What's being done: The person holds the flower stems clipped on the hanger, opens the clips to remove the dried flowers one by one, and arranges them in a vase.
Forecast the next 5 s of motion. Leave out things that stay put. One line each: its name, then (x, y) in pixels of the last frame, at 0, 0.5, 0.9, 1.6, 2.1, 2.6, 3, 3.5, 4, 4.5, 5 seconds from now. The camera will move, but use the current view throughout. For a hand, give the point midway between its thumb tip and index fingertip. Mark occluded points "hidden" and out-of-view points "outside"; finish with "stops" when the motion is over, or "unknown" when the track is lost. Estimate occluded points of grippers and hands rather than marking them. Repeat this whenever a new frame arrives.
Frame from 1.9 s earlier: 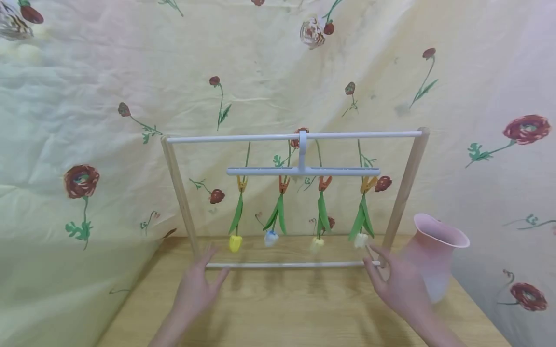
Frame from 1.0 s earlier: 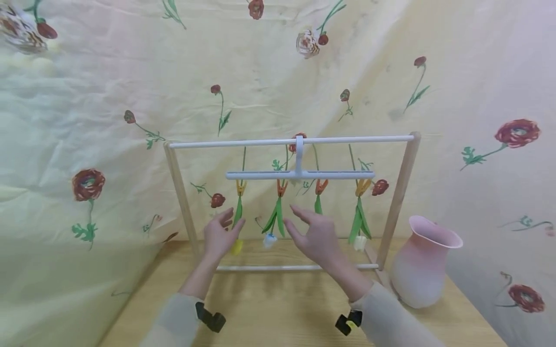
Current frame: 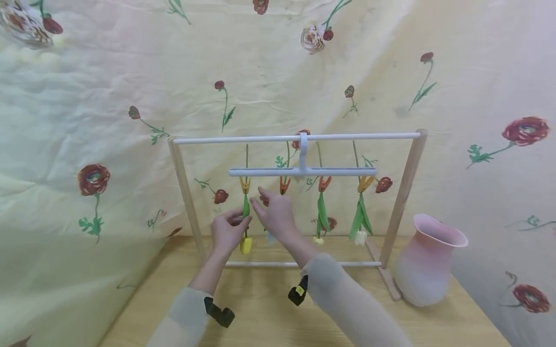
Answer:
yellow tulip: (246, 209) (247, 211) (248, 213) (249, 220) (238, 234) (209, 284) (229, 318) (248, 308) (263, 295) (274, 292) (296, 273)
left hand: (257, 215) (259, 218) (260, 220) (259, 223) (247, 245) (211, 298) (225, 328) (248, 320) (264, 304) (276, 298) (268, 243)
right hand: (263, 193) (256, 190) (251, 191) (252, 193) (248, 188) (248, 193) (248, 193) (251, 215) (279, 286) (289, 294) (312, 275)

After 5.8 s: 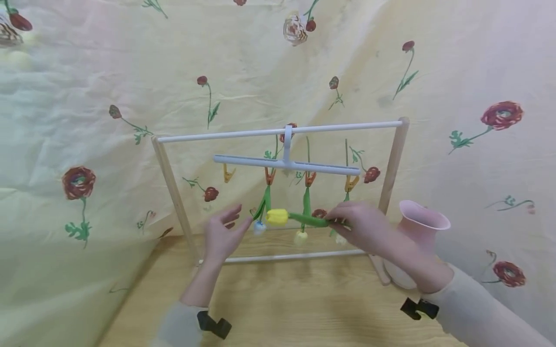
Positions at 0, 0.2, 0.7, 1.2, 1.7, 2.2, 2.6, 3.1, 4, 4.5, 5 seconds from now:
yellow tulip: (320, 223) (333, 204) (382, 156) (433, 141) (421, 157) (415, 173) (414, 183) (406, 191) (406, 204) stops
left hand: (256, 212) (259, 212) (264, 208) (268, 209) (268, 210) (271, 211) stops
right hand: (337, 225) (351, 207) (399, 158) (446, 143) (434, 160) (428, 178) (424, 192) (419, 205) (433, 188) (390, 163) (357, 171)

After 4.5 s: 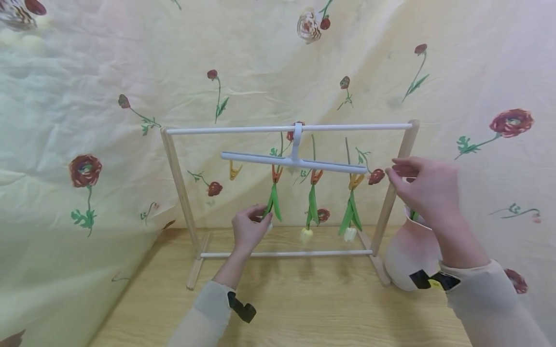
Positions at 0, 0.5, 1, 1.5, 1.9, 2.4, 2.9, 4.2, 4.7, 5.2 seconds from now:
blue-white tulip: (274, 197) (275, 197) (275, 198) (276, 199) (276, 199) (274, 200) (274, 201) (273, 204) (268, 217) (270, 232)
left hand: (279, 211) (280, 212) (280, 213) (281, 214) (282, 214) (280, 213) (281, 215) (280, 219) (274, 236) (270, 252)
right hand: (401, 166) (367, 172) (331, 182) (310, 190) (298, 190) (288, 185) (284, 181) stops

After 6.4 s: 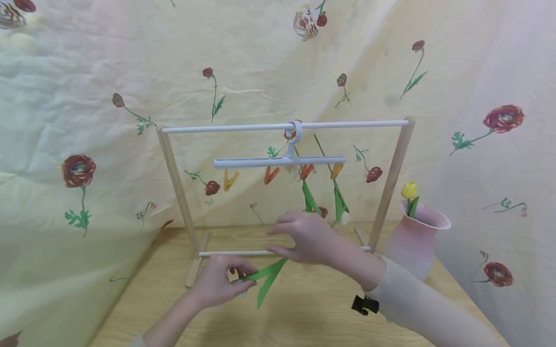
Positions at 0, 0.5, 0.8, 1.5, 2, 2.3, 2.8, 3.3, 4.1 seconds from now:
blue-white tulip: (276, 267) (281, 272) (282, 275) (285, 275) (288, 272) (291, 268) (296, 261) (305, 239) (337, 186)
left hand: (266, 279) (269, 281) (269, 280) (274, 279) (276, 276) (274, 275) (273, 273) (278, 262) (289, 244)
right hand: (276, 242) (292, 271) (293, 278) (299, 276) (301, 273) (304, 270) (309, 262) (318, 243) (350, 189)

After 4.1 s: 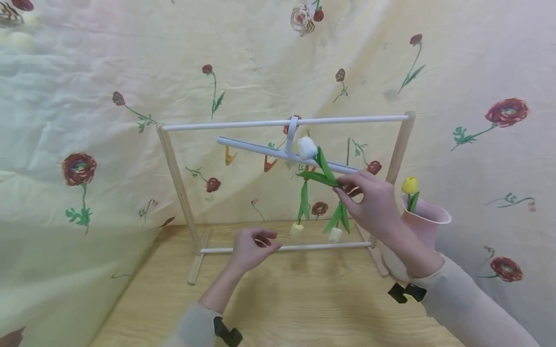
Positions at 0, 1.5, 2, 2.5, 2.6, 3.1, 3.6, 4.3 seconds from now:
blue-white tulip: (334, 182) (405, 151) (430, 144) (445, 141) (444, 144) (433, 161) (419, 179) (411, 189)
left hand: (288, 241) (306, 228) (308, 226) (313, 224) stops
right hand: (347, 185) (414, 149) (441, 142) (456, 139) (456, 140) (443, 159) (430, 179) (420, 194)

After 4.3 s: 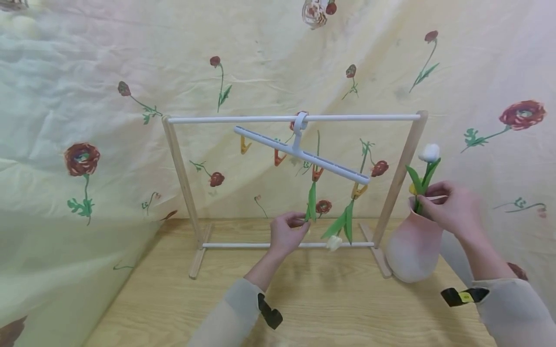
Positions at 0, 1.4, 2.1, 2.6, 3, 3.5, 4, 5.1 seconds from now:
blue-white tulip: (420, 191) (427, 201) stops
pale cream-yellow tulip: (312, 198) (313, 199) (315, 200) (315, 201) (315, 203) (315, 204) (313, 204) (306, 208)
left hand: (319, 221) (321, 223) (324, 223) (326, 224) (325, 225) (324, 226) (320, 226) (311, 230)
right hand: (430, 196) (396, 189) (336, 196) (331, 183) (325, 176) (326, 174) (323, 176) (322, 174)

